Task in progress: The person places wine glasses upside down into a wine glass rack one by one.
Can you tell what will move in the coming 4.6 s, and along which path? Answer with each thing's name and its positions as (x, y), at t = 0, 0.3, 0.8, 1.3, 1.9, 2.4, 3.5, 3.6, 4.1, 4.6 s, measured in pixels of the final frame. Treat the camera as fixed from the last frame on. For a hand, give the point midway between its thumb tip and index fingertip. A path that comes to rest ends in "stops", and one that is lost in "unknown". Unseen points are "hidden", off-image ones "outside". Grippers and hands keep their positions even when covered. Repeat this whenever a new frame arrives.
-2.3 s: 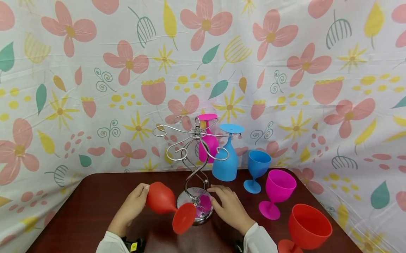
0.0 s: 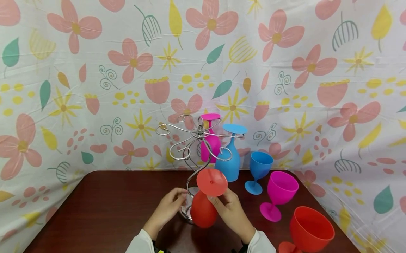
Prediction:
red plastic wine glass: (206, 203) (208, 202) (215, 200) (228, 192) (219, 177) (212, 183) (217, 181) stops
left hand: (194, 193) (191, 181) (196, 178) stops
right hand: (215, 188) (218, 186) (224, 182) (240, 173) (229, 156) (217, 161) (228, 164) (228, 165) (233, 170) (247, 190)

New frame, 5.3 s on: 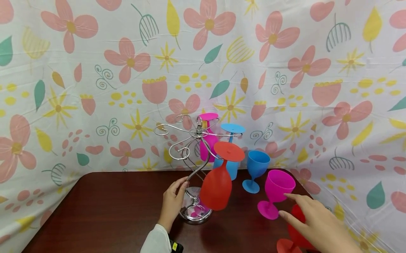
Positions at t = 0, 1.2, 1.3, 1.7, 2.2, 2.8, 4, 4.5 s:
red plastic wine glass: (300, 232) (298, 233) (296, 233) (275, 231) (246, 230) (207, 233) (192, 218) (189, 220)
left hand: (194, 180) (194, 181) (194, 181) (193, 181) (194, 180) (194, 181) (187, 198) (196, 200)
right hand: (287, 205) (299, 220) (299, 219) (290, 219) (271, 220) (231, 224) (211, 216) (206, 217)

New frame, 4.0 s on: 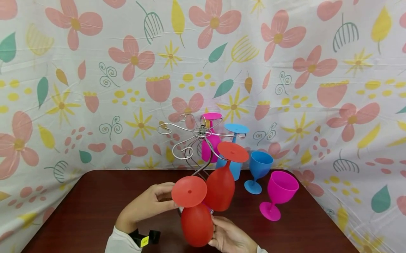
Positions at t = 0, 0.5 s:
left hand: (190, 197) (199, 200)

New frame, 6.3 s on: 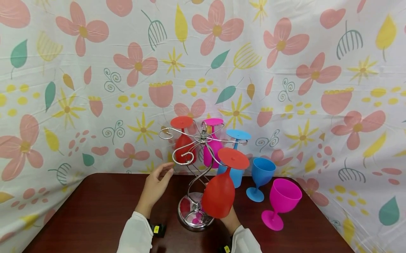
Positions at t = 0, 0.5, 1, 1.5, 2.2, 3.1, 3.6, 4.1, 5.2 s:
pink plastic wine glass: (282, 201) (282, 201) (282, 201) (282, 201) (282, 201) (261, 216) (237, 232) (215, 237) (203, 239)
left hand: (179, 167) (182, 180) (181, 182) (179, 182) (179, 181) (181, 184) (184, 186) (190, 197) (206, 228)

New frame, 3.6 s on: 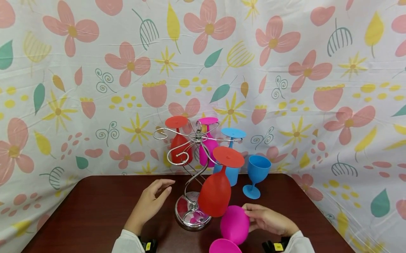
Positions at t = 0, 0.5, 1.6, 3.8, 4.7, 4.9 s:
pink plastic wine glass: (233, 230) (212, 236) (199, 239) (181, 227) (168, 215) (160, 207)
left hand: (180, 186) (186, 197) (203, 227) (191, 213) (176, 199) (167, 189)
right hand: (249, 215) (226, 225) unknown

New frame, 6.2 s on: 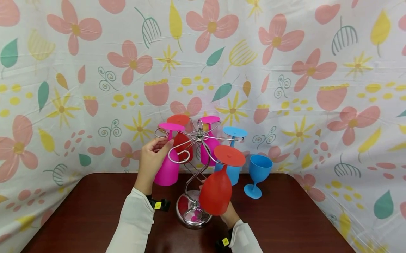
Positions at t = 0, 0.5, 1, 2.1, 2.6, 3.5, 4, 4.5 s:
left hand: (178, 140) (171, 139) (171, 145) (158, 166) (159, 169) (157, 169) stops
right hand: (215, 180) (215, 179) (215, 179) (216, 180) (216, 179) (259, 173) (261, 171) (263, 175)

